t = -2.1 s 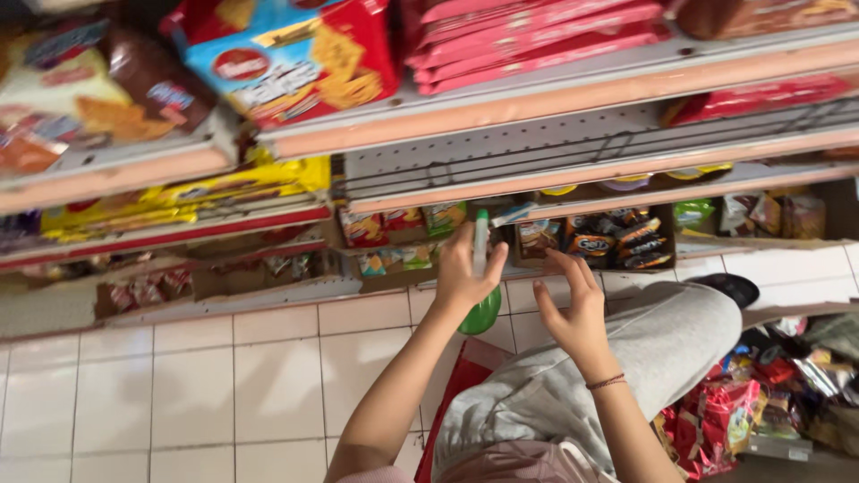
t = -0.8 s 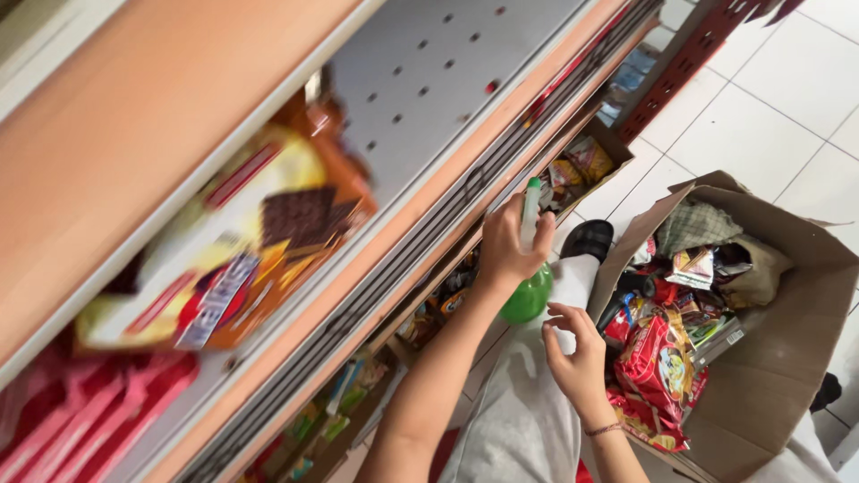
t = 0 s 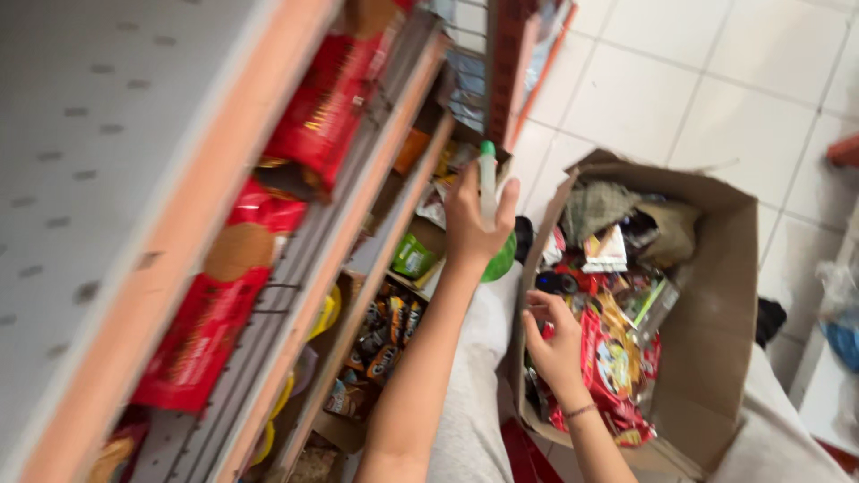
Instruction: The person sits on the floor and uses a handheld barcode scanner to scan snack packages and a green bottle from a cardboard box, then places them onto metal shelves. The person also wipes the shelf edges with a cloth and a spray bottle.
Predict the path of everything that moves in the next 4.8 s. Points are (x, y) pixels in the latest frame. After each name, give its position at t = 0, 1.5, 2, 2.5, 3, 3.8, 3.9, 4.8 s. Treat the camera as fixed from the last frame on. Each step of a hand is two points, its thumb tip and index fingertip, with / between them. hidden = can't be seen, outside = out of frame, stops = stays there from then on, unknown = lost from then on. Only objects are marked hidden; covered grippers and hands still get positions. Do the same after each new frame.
green spray bottle: (493, 235) (585, 255) (591, 278) (576, 267) (576, 267) (576, 267) (576, 267) hidden
olive-brown cleaning cloth: (668, 231) (668, 231) (618, 228) (627, 296) (582, 458) outside outside hidden
left hand: (512, 180)/(494, 164) (595, 256)/(594, 217) (580, 270)/(575, 241) (557, 317)/(560, 296) outside/(542, 441) outside outside unknown
right hand: (526, 313)/(530, 296) (594, 231)/(604, 209) (628, 255)/(633, 244) (661, 305)/(676, 300) outside/(625, 447) outside outside outside

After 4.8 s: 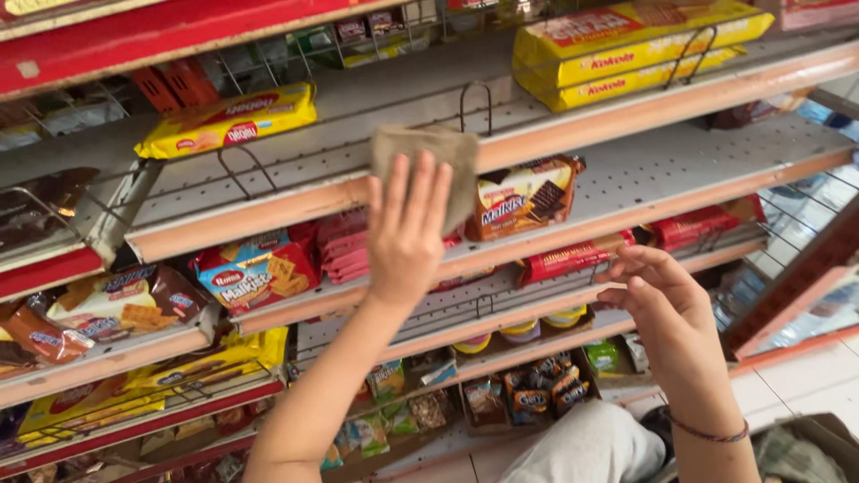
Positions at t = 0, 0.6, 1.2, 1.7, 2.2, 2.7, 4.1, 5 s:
olive-brown cleaning cloth: (424, 177) (703, 118) outside outside (685, 113) (386, 207) (293, 160) (113, 196)
left hand: (426, 200)/(446, 164) (706, 151)/(722, 103) outside outside (690, 147)/(706, 98) (388, 243)/(391, 197) (299, 214)/(296, 145) (224, 203)/(122, 164)
right hand: (632, 283)/(619, 253) (791, 216)/(760, 195) outside outside (732, 198)/(751, 164) (441, 244)/(439, 179) (408, 187)/(398, 125) (390, 181)/(384, 119)

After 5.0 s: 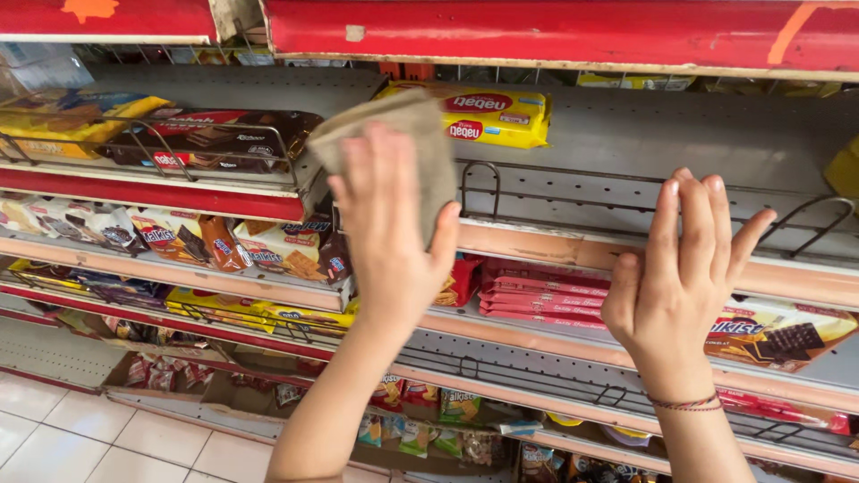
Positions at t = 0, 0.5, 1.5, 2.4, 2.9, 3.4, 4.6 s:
olive-brown cleaning cloth: (389, 161) (545, 184) outside outside outside (797, 295) (396, 312)
left hand: (459, 196)/(405, 131) (578, 232)/(565, 173) outside outside outside (795, 336)/(811, 312) (403, 337)/(405, 300)
right hand: (635, 249)/(670, 183) (644, 247)/(683, 179) outside outside outside outside (577, 358)/(584, 326)

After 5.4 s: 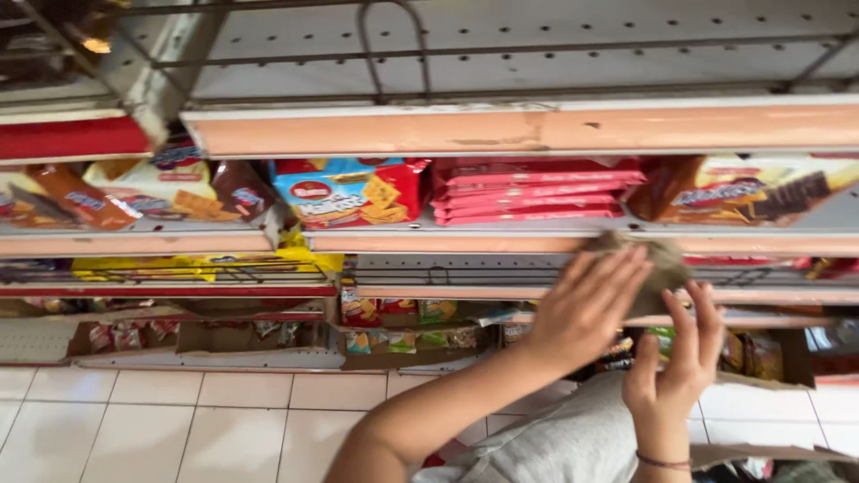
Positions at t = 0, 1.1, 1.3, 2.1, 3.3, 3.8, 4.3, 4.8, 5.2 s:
olive-brown cleaning cloth: (638, 271) (649, 273) (742, 276) outside (836, 287) (527, 275) (332, 273) (393, 299) (502, 313)
left hand: (620, 294)/(641, 259) (648, 302)/(667, 263) (743, 299)/(774, 264) outside (825, 311)/outside (522, 295)/(548, 267) (319, 300)/(328, 268) (392, 314)/(402, 290) (512, 334)/(514, 306)
right hand: (648, 327)/(666, 291) (701, 350)/(717, 316) (753, 364)/(776, 335) outside outside (584, 306)/(596, 267) (485, 304)/(481, 268) (486, 329)/(491, 292) (517, 334)/(525, 302)

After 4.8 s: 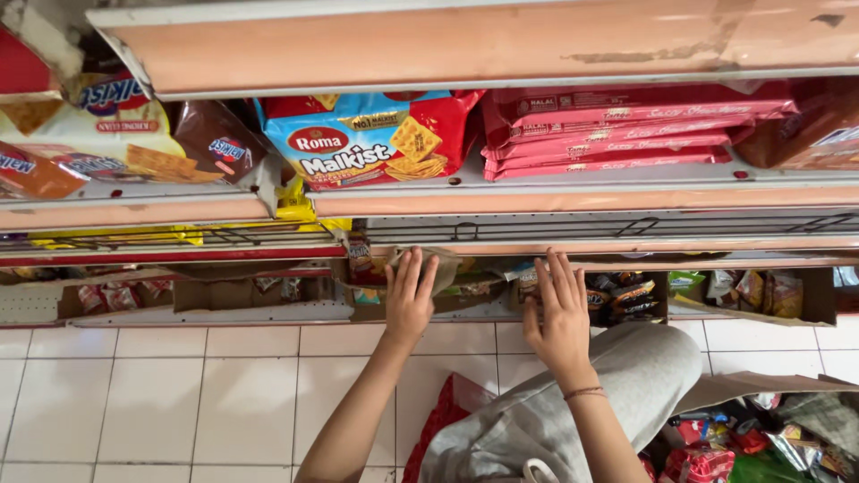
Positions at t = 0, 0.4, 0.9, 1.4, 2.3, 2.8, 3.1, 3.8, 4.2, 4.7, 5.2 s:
olive-brown cleaning cloth: (423, 270) (543, 278) (481, 282) (469, 273) (825, 278) outside outside outside outside (613, 273) (417, 272)
left hand: (422, 285)/(434, 260) (554, 300)/(557, 271) (480, 295)/(495, 269) (465, 285)/(480, 267) (822, 295)/(840, 270) outside outside outside outside (605, 290)/(633, 270) (409, 279)/(428, 267)
right hand: (533, 300)/(539, 260) (566, 303)/(575, 268) (592, 308)/(605, 279) (552, 325)/(557, 293) (764, 376)/(790, 353) outside outside outside outside (663, 318)/(671, 288) (541, 320)/(539, 285)

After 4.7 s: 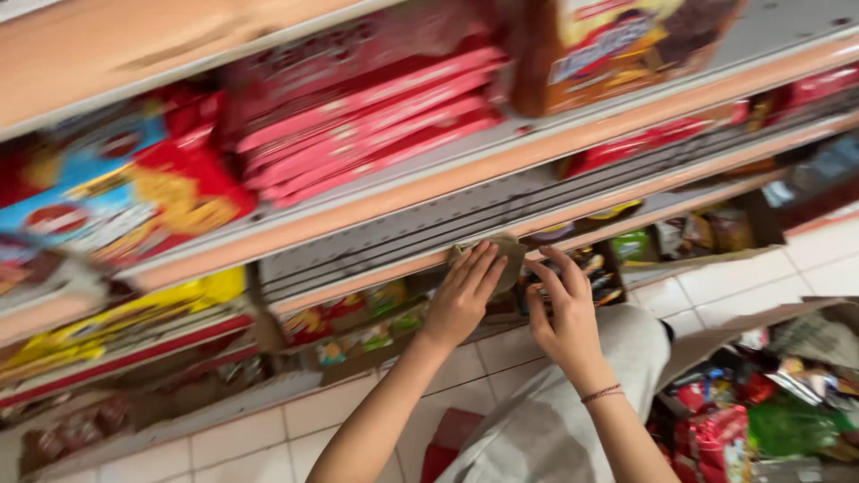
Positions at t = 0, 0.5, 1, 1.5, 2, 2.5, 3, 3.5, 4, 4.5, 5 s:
olive-brown cleaning cloth: (487, 262) (309, 310) (276, 330) (364, 271) (286, 321) (322, 291) (405, 254) (606, 204) (756, 161) outside outside
left hand: (487, 279)/(502, 253) (305, 319)/(315, 302) (296, 337)/(279, 322) (369, 283)/(374, 255) (316, 336)/(296, 304) (338, 298)/(334, 275) (424, 277)/(416, 243) (605, 226)/(623, 189) (759, 177)/(793, 133) outside outside
right hand: (534, 291)/(529, 261) (416, 325)/(403, 292) (404, 333)/(390, 302) (416, 320)/(412, 273) (411, 302)/(401, 253) (408, 300)/(401, 249) (434, 294)/(440, 241) (614, 276)/(653, 233) (743, 223)/(799, 187) (809, 199)/outside (803, 228)/outside

